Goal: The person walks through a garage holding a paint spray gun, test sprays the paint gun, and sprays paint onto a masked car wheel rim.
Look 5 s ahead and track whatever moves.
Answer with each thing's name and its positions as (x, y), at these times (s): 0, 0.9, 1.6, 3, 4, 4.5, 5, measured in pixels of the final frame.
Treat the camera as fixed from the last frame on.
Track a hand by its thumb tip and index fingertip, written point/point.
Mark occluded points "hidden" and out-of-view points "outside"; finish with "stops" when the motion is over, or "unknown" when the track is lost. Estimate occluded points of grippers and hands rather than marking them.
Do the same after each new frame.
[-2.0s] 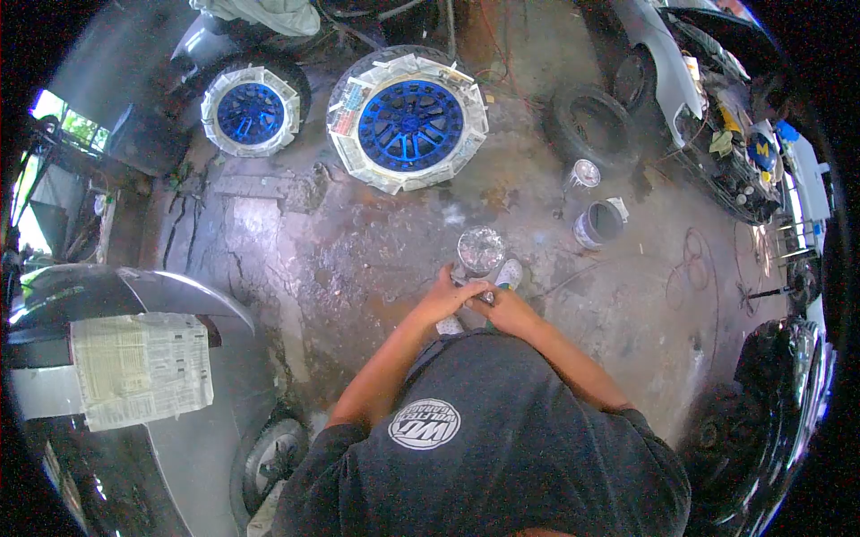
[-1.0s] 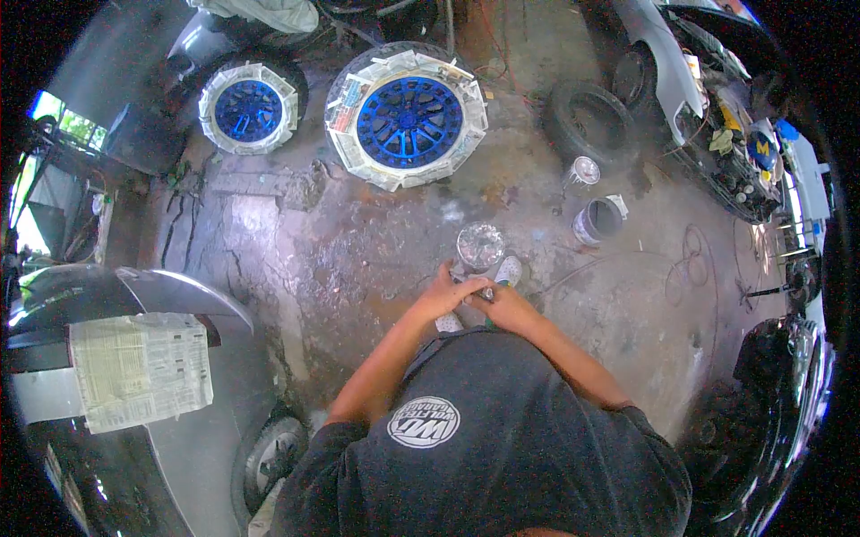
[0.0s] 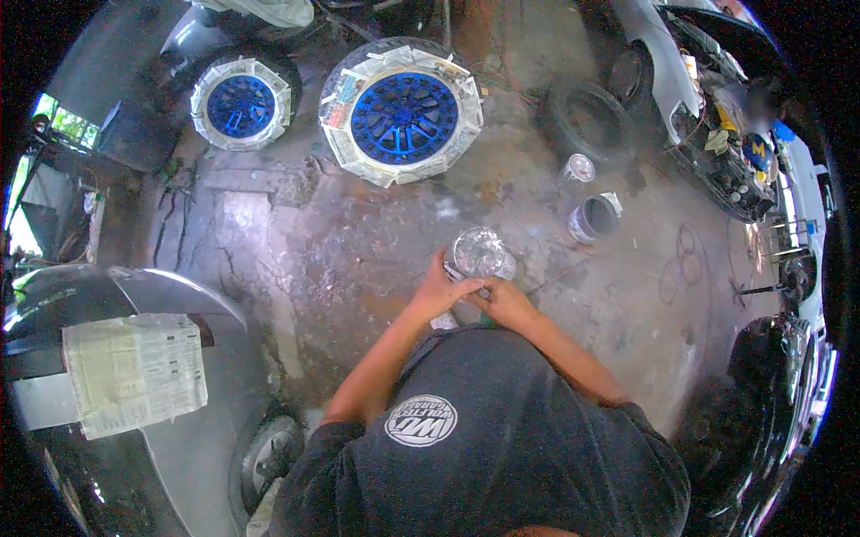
paint spray gun with cup: (476, 262) (484, 253) (469, 260) (473, 259) (539, 137) (481, 180) (480, 185)
reddish air hose: (575, 268) (575, 268) hidden hidden (508, 175) (503, 216) (473, 234)
left hand: (478, 283)/(445, 247) (487, 281)/(433, 249) (480, 278)/(465, 265) (472, 273)/(442, 263) (380, 270)/(379, 285) (446, 225)/(445, 227) (443, 224)/(444, 223)
right hand: (466, 299)/(474, 286) (468, 296)/(472, 285) (473, 298)/(485, 280) (467, 297)/(471, 280) (513, 134)/(519, 146) (469, 187)/(477, 191) (471, 196)/(476, 198)

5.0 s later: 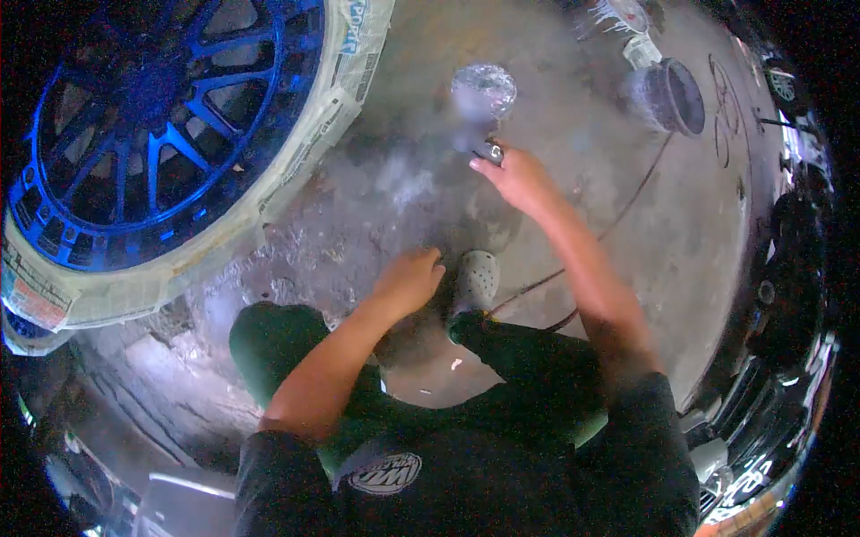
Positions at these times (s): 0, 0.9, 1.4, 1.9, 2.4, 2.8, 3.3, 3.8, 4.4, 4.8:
paint spray gun with cup: (481, 118) (489, 91) (436, 197) (479, 173) (497, 172) (498, 180) (352, 189) (193, 236) (159, 237) (93, 299)
reddish air hose: (544, 282) (479, 340) (444, 359) (452, 344) (448, 346) (445, 352) (489, 385) (413, 461) (400, 477) (303, 478)
left hand: (444, 269)/(438, 255) (425, 215)/(427, 203) (400, 236)/(408, 219) (436, 264)/(434, 253) (453, 273)/(451, 264) (450, 268)/(452, 260) (423, 261)/(428, 241) (386, 267)/(389, 245) (390, 274)/(390, 252) (387, 273)/(385, 251)
right hand: (476, 164)/(486, 155) (445, 131)/(460, 139) (402, 251)/(423, 240) (439, 201)/(456, 199) (453, 196)/(470, 195) (453, 203)/(473, 202) (310, 262)/(339, 230) (190, 306)/(217, 260) (174, 314)/(205, 261) (128, 348)/(149, 291)

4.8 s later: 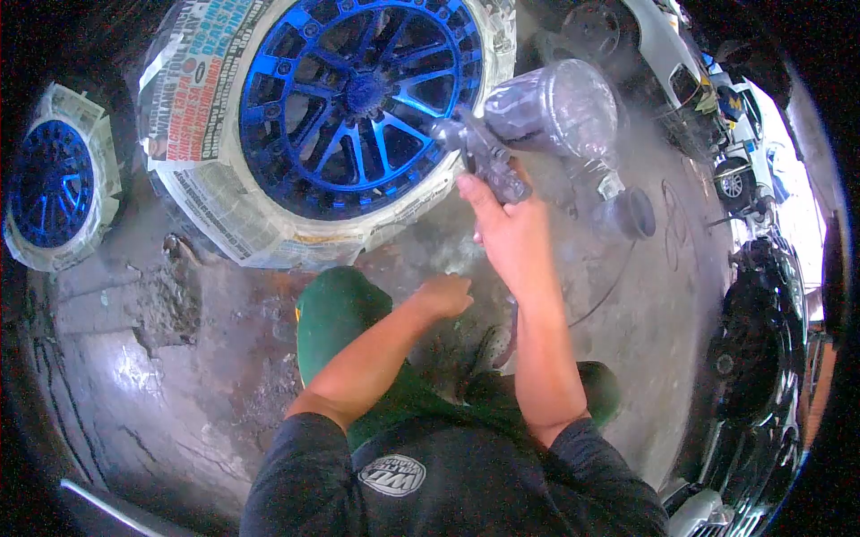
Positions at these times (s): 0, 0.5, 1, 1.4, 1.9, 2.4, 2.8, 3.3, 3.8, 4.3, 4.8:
paint spray gun with cup: (515, 138) (532, 126) (512, 125) (523, 133) (531, 130) (527, 121) (521, 131) (520, 147) (501, 153) (493, 165) (518, 165)
reddish air hose: (508, 349) (506, 351) (511, 348) (517, 359) (545, 340) (553, 312) (556, 321) (536, 330) (548, 333) (546, 346) (537, 344)
left hand: (469, 300)/(463, 289) (468, 300)/(463, 290) (469, 299)/(463, 288) (469, 299)/(463, 288) (462, 305)/(455, 299) (526, 506)/(549, 479) (535, 526)/(573, 486) (548, 517)/(567, 472) (491, 361)/(478, 357) (460, 334)/(461, 330) (464, 336)/(464, 332)
right hand: (462, 177)/(475, 170) (483, 163)/(487, 162) (465, 171)/(471, 164) (483, 188)/(482, 184) (509, 181)/(489, 178) (495, 160)/(488, 160) (490, 182)/(484, 181) (485, 197)/(485, 189) (480, 207)/(474, 196) (473, 225)/(473, 216) (485, 213)/(492, 207)

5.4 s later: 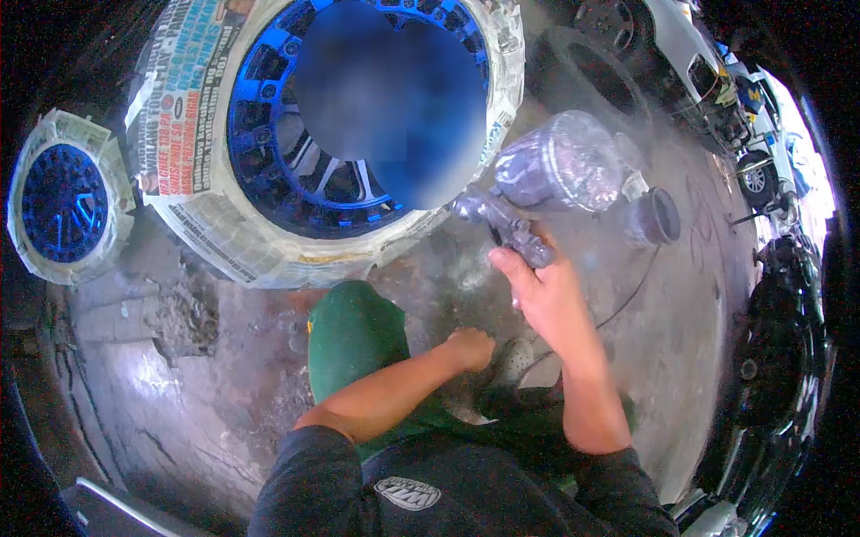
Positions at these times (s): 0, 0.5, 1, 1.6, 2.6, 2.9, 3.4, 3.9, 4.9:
paint spray gun with cup: (527, 195) (526, 208) (578, 192) (560, 182) (607, 135) (556, 126) (614, 124) (560, 119) (549, 129)
reddish air hose: (537, 383) (530, 376) (550, 389) (547, 383) (558, 359) (562, 365) (560, 353) (561, 371) (566, 379)
left hand: (478, 358)/(481, 353) (481, 358)/(480, 353) (483, 358)/(481, 352) (481, 355)/(477, 347) (482, 357)/(476, 344) (478, 353)/(472, 342) stops
right hand: (493, 252)/(506, 242) (500, 259)/(510, 250) (540, 228)/(548, 226) (521, 222)/(527, 220) (562, 158)/(566, 160) (522, 169)/(522, 166) (565, 148)/(570, 148) (516, 173)/(527, 158) (506, 204)/(517, 181)

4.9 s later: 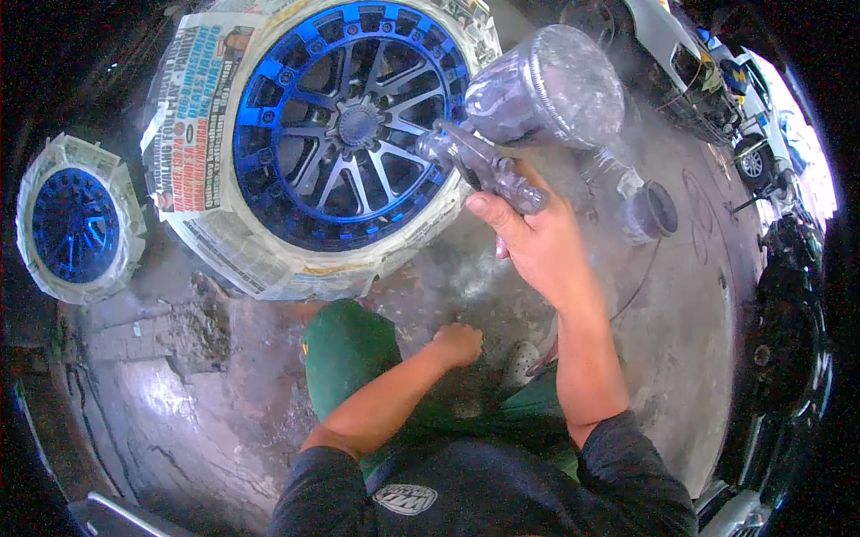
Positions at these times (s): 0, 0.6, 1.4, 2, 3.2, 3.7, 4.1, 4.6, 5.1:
paint spray gun with cup: (508, 128) (534, 127) (505, 142) (480, 195) (518, 95) (525, 32) (363, 97) (346, 145) (369, 255)
reddish air hose: (548, 356) (527, 350) (527, 361) (530, 376) (537, 335) (498, 319) (429, 361) (390, 377) (432, 398)
left hand: (480, 352)/(472, 342) (478, 353)/(472, 343) (478, 352)/(473, 343) (483, 353)/(480, 346) (465, 346)/(462, 339) (481, 349)/(481, 343) (484, 357)/(489, 349) (471, 392)/(475, 385) (483, 422)/(491, 408)
right hand: (473, 197)/(487, 178) (492, 181)/(489, 169) (471, 203)/(468, 192) (466, 245)/(472, 252) (486, 140)/(479, 137) (470, 66)/(477, 78) (325, 186)/(352, 158) (312, 235)/(339, 201) (350, 319)/(371, 278)

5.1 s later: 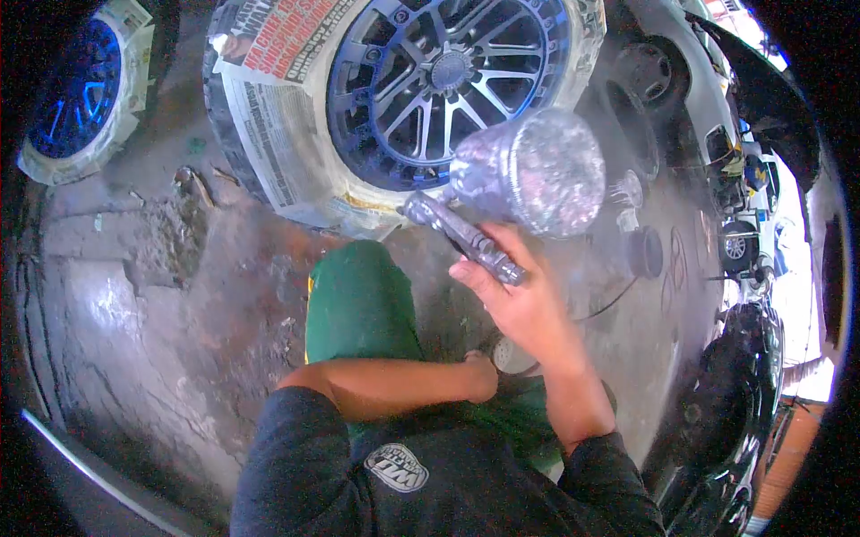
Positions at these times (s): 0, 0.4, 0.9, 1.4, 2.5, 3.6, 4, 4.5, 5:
paint spray gun with cup: (494, 208) (496, 224) (517, 241) (561, 239) (590, 213) (639, 175) (652, 152) (660, 150) (696, 125)
reddish air hose: (527, 371) (569, 306) (493, 341) (518, 337) (549, 320) (643, 281) (655, 274) (645, 271) (649, 253)
left hand: (468, 400)/(475, 388) (473, 405)/(474, 391) (460, 392)/(460, 390) (504, 308)/(507, 310) (537, 277)/(536, 278) (639, 297)/(641, 279) (661, 323)/(658, 304) (615, 319)/(609, 312) (597, 316)/(591, 313)
right hand: (456, 269)/(477, 231) (463, 272)/(467, 263) (489, 263)/(490, 255) (537, 250)/(525, 257) (569, 220)/(561, 224) (631, 186)/(618, 185) (644, 166)/(631, 160) (652, 163)/(639, 164) (684, 132)/(670, 132)

